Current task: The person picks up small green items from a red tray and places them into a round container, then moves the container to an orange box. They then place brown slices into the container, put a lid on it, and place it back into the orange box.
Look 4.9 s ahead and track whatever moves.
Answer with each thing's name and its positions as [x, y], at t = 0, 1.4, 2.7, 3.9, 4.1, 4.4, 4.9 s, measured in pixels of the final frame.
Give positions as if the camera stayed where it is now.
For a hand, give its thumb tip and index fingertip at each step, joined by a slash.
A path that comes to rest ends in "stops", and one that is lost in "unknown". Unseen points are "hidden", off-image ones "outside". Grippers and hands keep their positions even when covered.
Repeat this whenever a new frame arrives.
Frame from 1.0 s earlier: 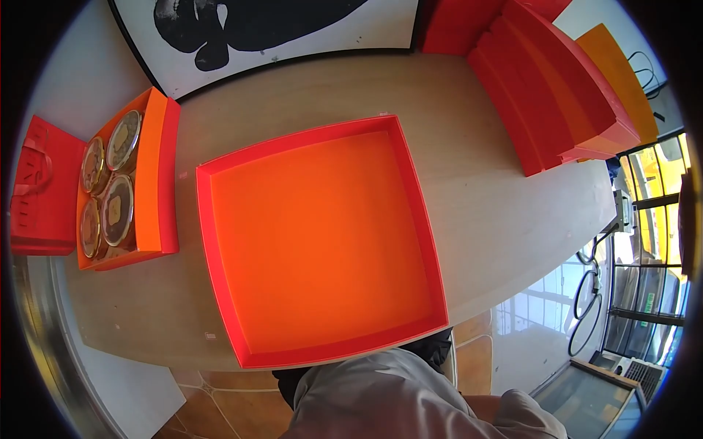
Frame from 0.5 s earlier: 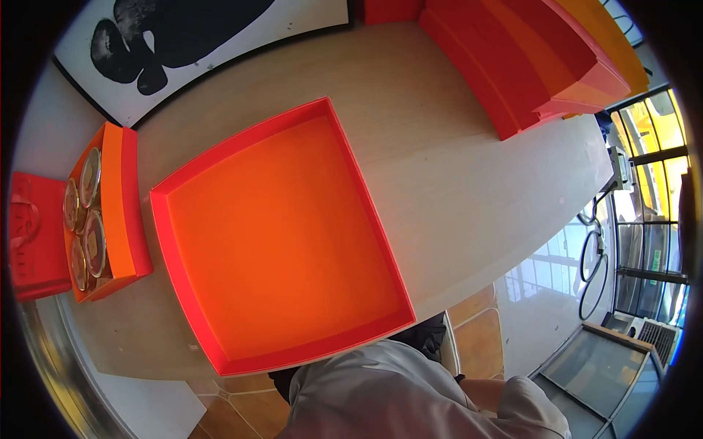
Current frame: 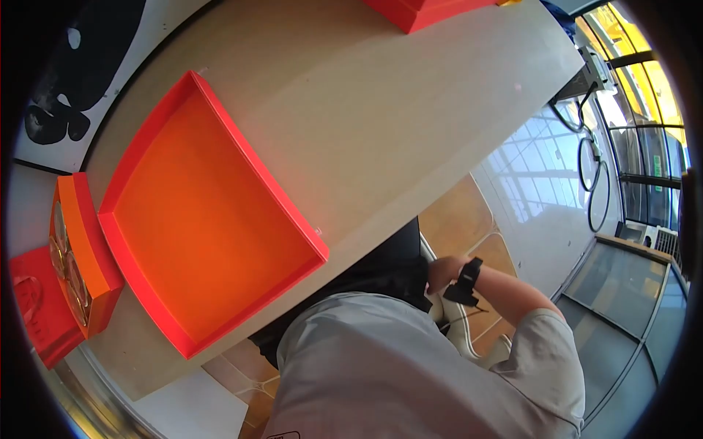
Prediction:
left hand: [289, 382]/[288, 374] [301, 352]/[294, 336] [172, 391]/[171, 376] [102, 239]/[117, 229] [109, 237]/[119, 229] [118, 238]/[120, 236] [116, 235]/[115, 231]
right hand: [426, 293]/[422, 286] [430, 245]/[431, 231] [287, 348]/[273, 336] [169, 189]/[170, 176] [168, 190]/[170, 177] [168, 199]/[169, 184] [177, 206]/[167, 186]

